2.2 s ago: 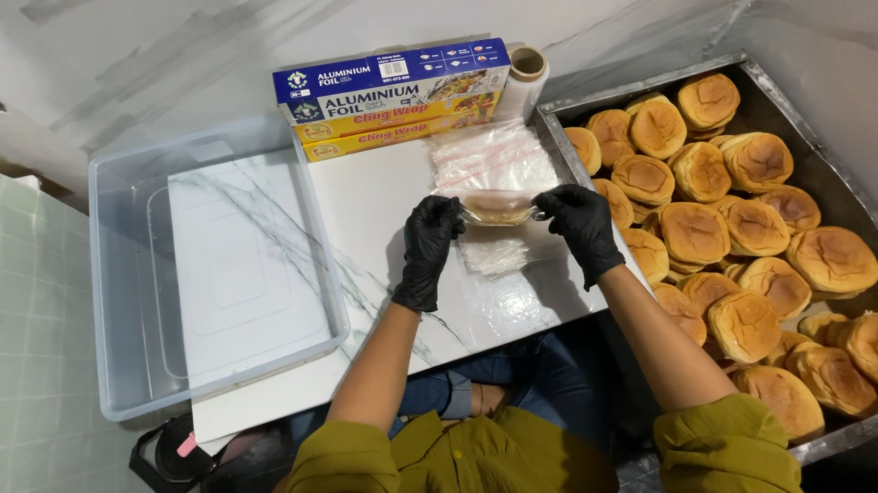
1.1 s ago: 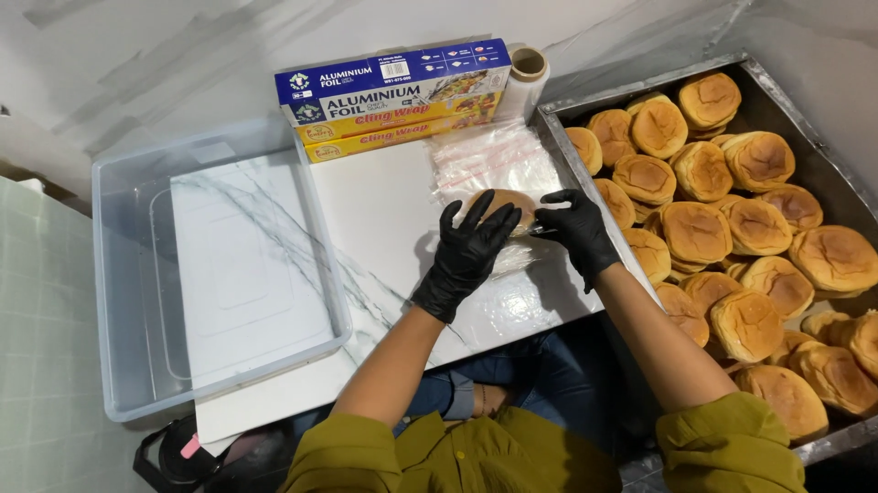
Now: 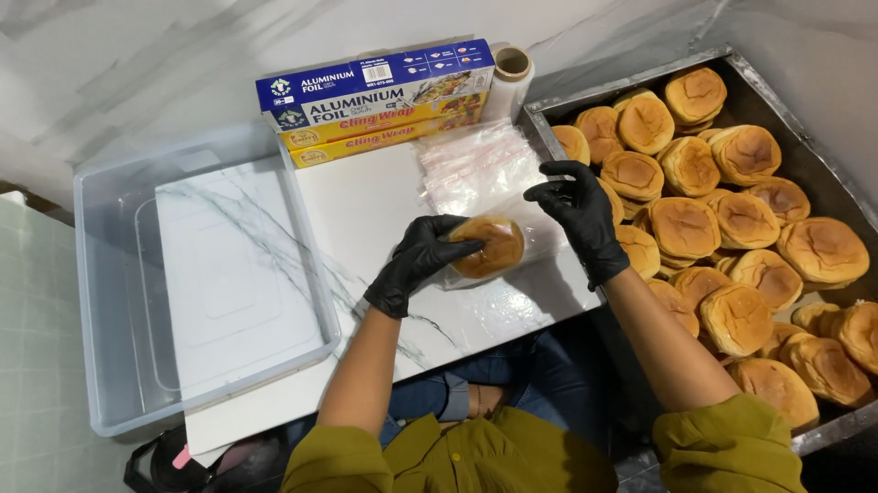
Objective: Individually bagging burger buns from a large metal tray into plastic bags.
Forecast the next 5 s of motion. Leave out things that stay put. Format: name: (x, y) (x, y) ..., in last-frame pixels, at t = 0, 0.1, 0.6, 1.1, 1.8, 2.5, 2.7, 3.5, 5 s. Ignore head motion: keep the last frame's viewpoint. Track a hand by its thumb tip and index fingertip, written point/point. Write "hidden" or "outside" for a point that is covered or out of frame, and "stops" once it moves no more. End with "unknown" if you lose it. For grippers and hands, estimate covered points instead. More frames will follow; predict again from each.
burger bun in clear plastic bag: (487, 246) (487, 248) (489, 251) (489, 266) (487, 267) (489, 264) (487, 263) (494, 283) (512, 267)
left hand: (485, 253)/(478, 225) (486, 254)/(478, 226) (489, 254)/(485, 231) (490, 272)/(487, 246) (488, 268)/(484, 247) (481, 261)/(482, 241) (481, 259)/(482, 240) (487, 282)/(485, 256) (469, 239)/(473, 210)
right hand: (532, 195)/(546, 164) (528, 199)/(540, 170) (524, 201)/(536, 170) (509, 238)/(512, 224) (534, 214)/(537, 209) (530, 222)/(529, 214) (529, 220)/(528, 209) (500, 287)/(498, 251) (520, 263)/(515, 241)

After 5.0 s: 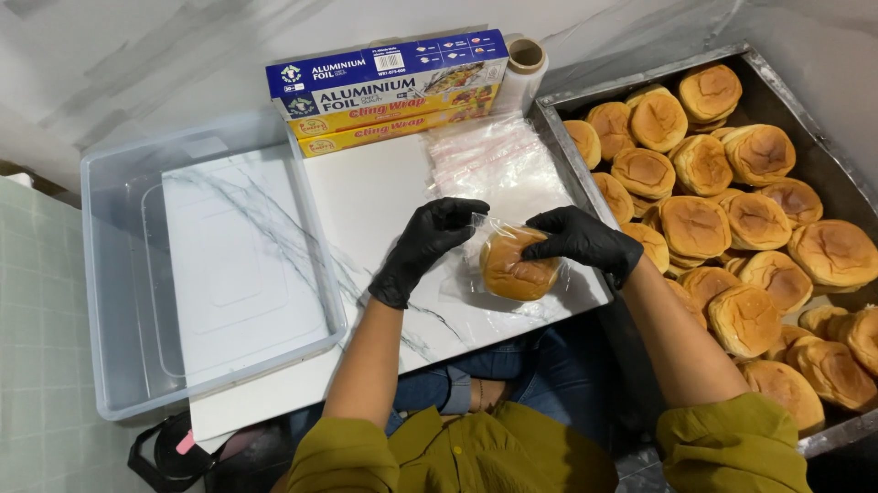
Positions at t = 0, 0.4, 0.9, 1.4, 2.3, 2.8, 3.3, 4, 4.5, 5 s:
burger bun in clear plastic bag: (517, 263) (513, 266) (520, 259) (533, 242) (530, 243) (515, 257) (493, 239) (247, 167) (246, 142) (254, 133)
left hand: (475, 234)/(479, 205) (489, 233)/(488, 216) (476, 218)/(470, 209) (497, 228)/(485, 229) (473, 207)/(459, 193) (478, 200)/(472, 205) (329, 335)/(306, 312) (293, 350)/(297, 327) (271, 354)/(242, 300) (227, 157)/(161, 102)
right hand: (526, 259)/(521, 237) (520, 263)/(515, 241) (523, 251)/(523, 228) (531, 237)/(536, 211) (526, 239)/(531, 212) (511, 255)/(517, 225) (489, 238)/(492, 206) (239, 162)/(246, 135) (248, 136)/(250, 125) (262, 134)/(256, 111)

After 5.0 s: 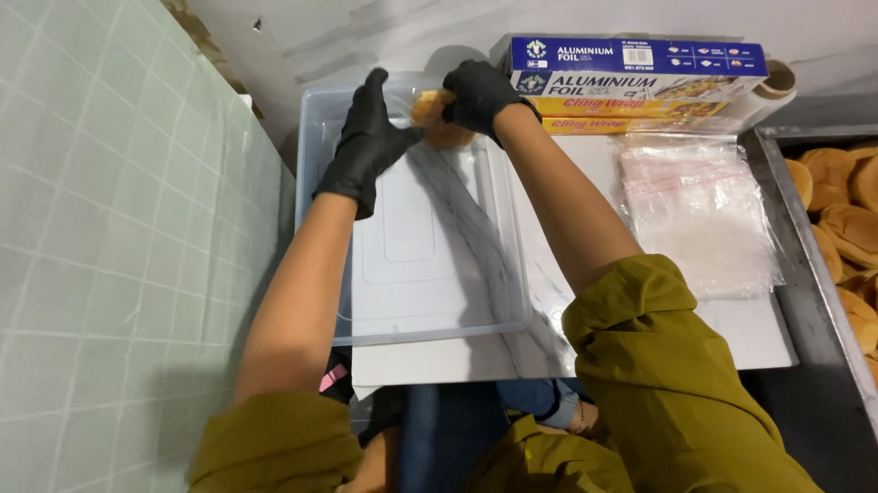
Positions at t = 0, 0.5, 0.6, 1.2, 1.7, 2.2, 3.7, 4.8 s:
clear plastic bag: hidden hidden hidden hidden hidden hidden (689, 257) (753, 326)
left hand: (417, 136)/(380, 72) (430, 128)/(394, 93) (430, 132)/(396, 94) (367, 92)/(386, 94) (414, 119)/(375, 105) (415, 117)/(374, 114) (682, 278)/(699, 254) (742, 305)/(768, 287)
right hand: (450, 121)/(451, 98) (452, 114)/(442, 84) (453, 112)/(442, 86) (465, 69)/(447, 49) (744, 186)/(750, 155) (806, 283)/(816, 259) (815, 261)/(823, 241) (833, 255)/(792, 236)

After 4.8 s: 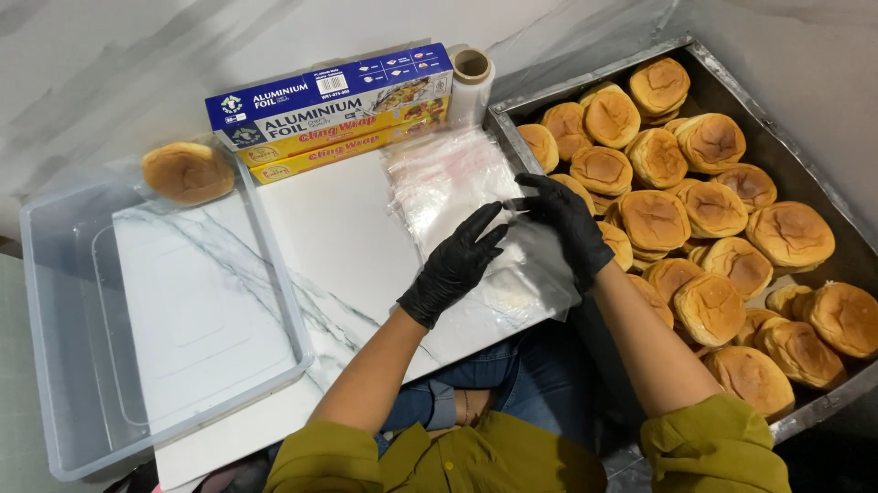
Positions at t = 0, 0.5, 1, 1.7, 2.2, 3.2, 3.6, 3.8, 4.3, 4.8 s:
clear plastic bag: (514, 260) (495, 236) (492, 263) (506, 278) (501, 286) (487, 269) (493, 261) (489, 258) (493, 233) (502, 263)
left hand: (501, 246)/(511, 225) (461, 219)/(463, 194) (474, 229)/(466, 200) (470, 234)/(470, 224) (471, 236)/(479, 238) (455, 220)/(455, 228) (467, 239)/(460, 223) (464, 239)/(460, 214) (463, 229)/(459, 222) (441, 206)/(457, 186)
right hand: (539, 184)/(521, 175) (522, 207)/(533, 176) (515, 214)/(521, 203) (518, 216)/(520, 203) (523, 217)/(530, 220) (532, 208)/(528, 206) (525, 226)/(531, 213) (520, 233)/(530, 213) (536, 191)/(547, 191) (525, 213)/(534, 208)

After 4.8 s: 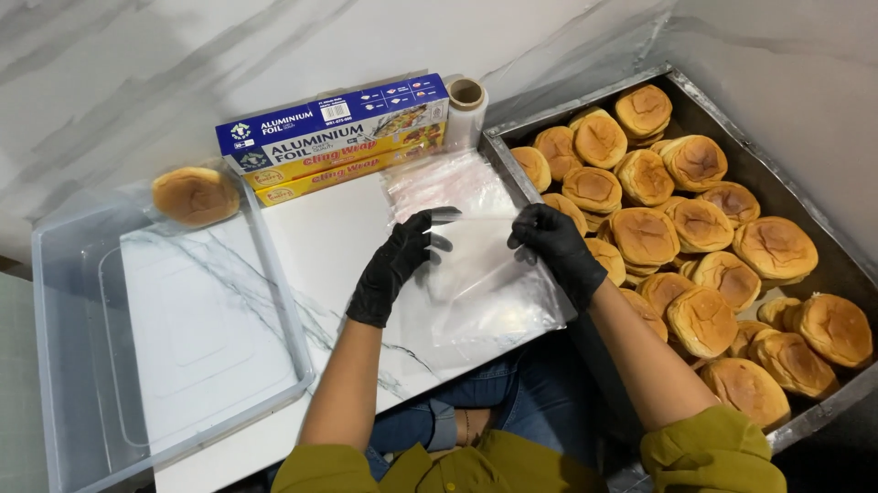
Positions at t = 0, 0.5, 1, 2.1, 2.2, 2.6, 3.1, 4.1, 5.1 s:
clear plastic bag: (494, 278) (471, 278) (470, 285) (485, 296) (488, 295) (483, 282) (487, 270) (485, 280) (478, 287)
golden burger bun: (643, 236) (643, 236) (643, 236) (643, 236) (643, 236) (643, 236) (639, 228) (594, 178) (469, 216)
left hand: (434, 223)/(449, 204) (383, 214)/(390, 186) (351, 215)/(369, 171) (463, 250)/(466, 232) (463, 249)/(461, 235) (446, 244)/(442, 238) (448, 235)/(449, 236) (445, 236)/(449, 228) (440, 250)/(450, 244)
right hand: (516, 229)/(523, 225) (508, 233)/(513, 227) (514, 229)/(516, 226) (512, 233)/(512, 231) (513, 231)/(512, 231) (519, 217)/(517, 228) (642, 210)/(664, 206) (614, 163)/(617, 160) (486, 210)/(482, 184)

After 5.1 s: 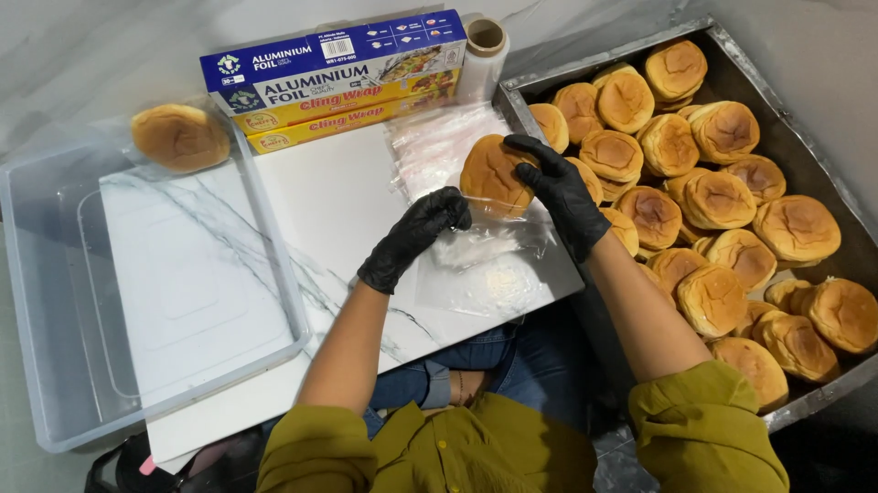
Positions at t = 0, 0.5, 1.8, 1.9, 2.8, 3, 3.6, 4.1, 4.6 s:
clear plastic bag: (494, 253) (491, 250) (492, 256) (491, 255) (478, 249) (478, 252) (481, 256) (486, 257) (508, 216)
golden burger bun: (497, 177) (498, 179) (493, 218) (491, 216) (479, 214) (478, 222) (481, 232) (485, 249) (519, 193)
left hand: (456, 212)/(468, 205) (458, 202)/(466, 202) (473, 200)/(450, 207) (474, 198)/(449, 206) (466, 192)/(438, 196) (465, 195)/(436, 199) (475, 202)/(446, 209) (451, 194)/(446, 186) (426, 168)/(456, 168)
right hand: (512, 171)/(510, 141) (501, 214)/(506, 158) (497, 194)/(488, 173) (511, 181)/(502, 163) (505, 204)/(514, 179) (516, 197)/(523, 188) (496, 237)/(497, 188) (489, 237)/(495, 204) (539, 170)/(543, 158)

